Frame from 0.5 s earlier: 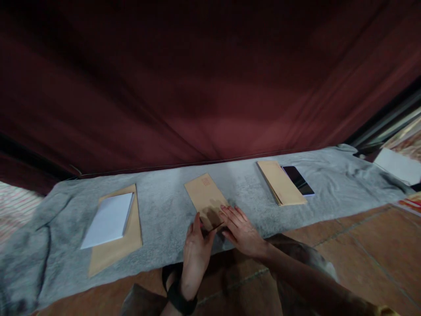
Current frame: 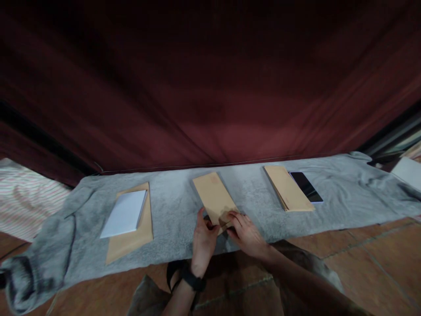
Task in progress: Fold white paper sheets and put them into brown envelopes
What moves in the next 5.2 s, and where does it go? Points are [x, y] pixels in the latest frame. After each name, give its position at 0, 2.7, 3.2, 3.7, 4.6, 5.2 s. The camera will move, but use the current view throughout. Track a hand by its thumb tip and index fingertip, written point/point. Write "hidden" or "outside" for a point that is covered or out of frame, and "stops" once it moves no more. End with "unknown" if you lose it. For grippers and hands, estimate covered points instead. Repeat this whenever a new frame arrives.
brown envelope: [216, 200] [288, 189] stops
white paper sheet: [125, 213] [125, 213] [128, 212] [161, 206] [225, 196] [224, 190]
left hand: [217, 226]/[205, 209] [158, 208]/[154, 202] [141, 219]/[115, 218] unknown
right hand: [231, 229]/[226, 218] [281, 211]/[281, 210] [232, 214]/[230, 213] [228, 212]/[225, 213] [234, 195]/[228, 198] [238, 195]/[235, 199]

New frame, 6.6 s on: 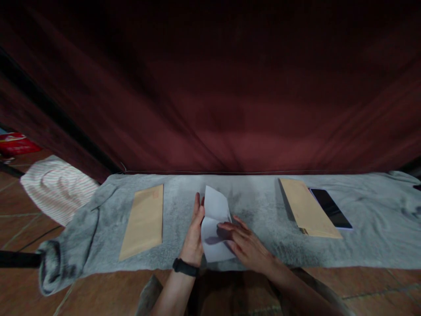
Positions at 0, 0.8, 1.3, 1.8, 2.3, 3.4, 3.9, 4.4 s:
white paper sheet: [216, 225] [226, 218] [236, 212] [238, 220] [235, 223] [230, 231] stops
brown envelope: [145, 219] [145, 219] [145, 219] [145, 219] [147, 217] [148, 213] [177, 211] [177, 211]
brown envelope: hidden hidden hidden hidden hidden [146, 245] [143, 216] [143, 220]

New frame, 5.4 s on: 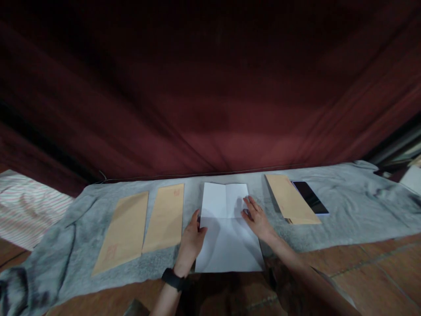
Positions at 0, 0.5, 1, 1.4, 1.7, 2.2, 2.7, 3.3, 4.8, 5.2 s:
white paper sheet: [228, 223] [226, 223] [226, 224] [226, 225] [227, 225] [227, 225] [227, 225] [225, 205] [222, 202] [225, 205]
left hand: [202, 227]/[198, 211] [217, 215]/[217, 201] [221, 217]/[219, 203] [212, 221]/[209, 206] [208, 223]/[209, 208] [194, 248]/[211, 228] [201, 249]/[211, 228] [203, 223]/[206, 222] [203, 216]/[201, 208] [208, 223]/[206, 213]
right hand: [244, 212]/[243, 199] [233, 218]/[226, 206] [228, 221]/[226, 207] [237, 220]/[235, 205] [245, 220]/[240, 207] [267, 254]/[247, 232] [263, 242]/[246, 226] [253, 215]/[248, 220] [241, 207]/[238, 197] [222, 222]/[220, 208]

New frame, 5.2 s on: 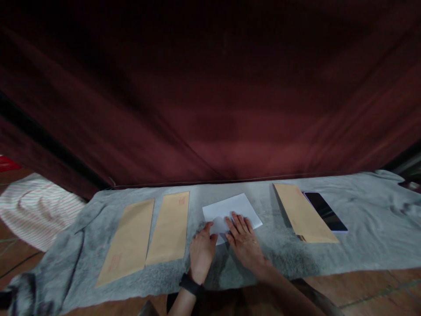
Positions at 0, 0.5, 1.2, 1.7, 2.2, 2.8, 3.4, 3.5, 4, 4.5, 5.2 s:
white paper sheet: [231, 216] [231, 216] [229, 214] [229, 217] [231, 217] [229, 222] [224, 229] [220, 239] [225, 249] [226, 243] [229, 241]
left hand: [214, 235]/[212, 224] [214, 228]/[214, 220] [230, 235]/[227, 219] [210, 229]/[204, 217] [210, 226]/[205, 218] [221, 237]/[215, 224] [198, 221]/[201, 220] [193, 219]/[200, 218] [220, 230]/[217, 221] [206, 229]/[203, 226] [206, 229]/[206, 226]
right hand: [228, 234]/[226, 219] [235, 229]/[234, 214] [243, 228]/[242, 213] [243, 231]/[242, 214] [236, 238]/[234, 221] [232, 252]/[227, 230] [237, 255]/[225, 244] [239, 264]/[225, 256] [252, 262]/[235, 248] [255, 256]/[238, 235] [258, 260]/[238, 237]

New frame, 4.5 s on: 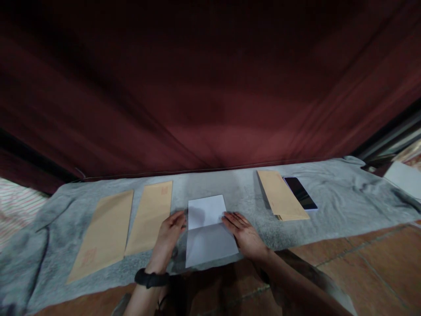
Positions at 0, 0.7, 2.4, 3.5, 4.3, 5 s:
white paper sheet: [209, 228] [211, 227] [211, 225] [211, 229] [213, 225] [208, 216]
left hand: [189, 217]/[186, 214] [188, 217]/[188, 215] [197, 212]/[200, 215] [197, 216]/[192, 205] [196, 220]/[194, 210] [195, 238]/[198, 218]
right hand: [236, 238]/[221, 221] [239, 241]/[221, 222] [237, 245]/[220, 221] [238, 244]/[220, 224] [235, 234]/[221, 226] [228, 219]/[228, 222]

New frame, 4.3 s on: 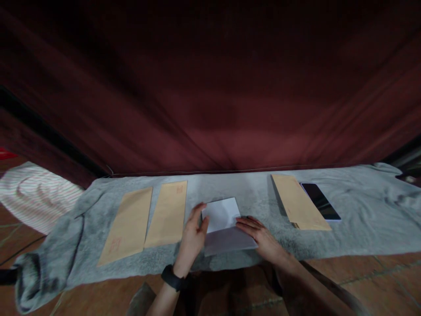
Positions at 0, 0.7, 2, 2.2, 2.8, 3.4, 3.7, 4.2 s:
white paper sheet: [226, 226] [221, 217] stops
left hand: [210, 220]/[208, 209] [210, 237]/[212, 218] [210, 218]/[204, 206] [210, 218]/[206, 207] [229, 229]/[228, 212] [225, 233]/[229, 215] [224, 236]/[218, 217] [221, 234]/[217, 217]
right hand: [248, 238]/[233, 227] [241, 221]/[240, 225] [241, 218]/[242, 217] [241, 220]/[237, 208] [237, 221]/[231, 209] [221, 221]/[222, 206] [226, 221]/[230, 204] [232, 218]/[234, 203]

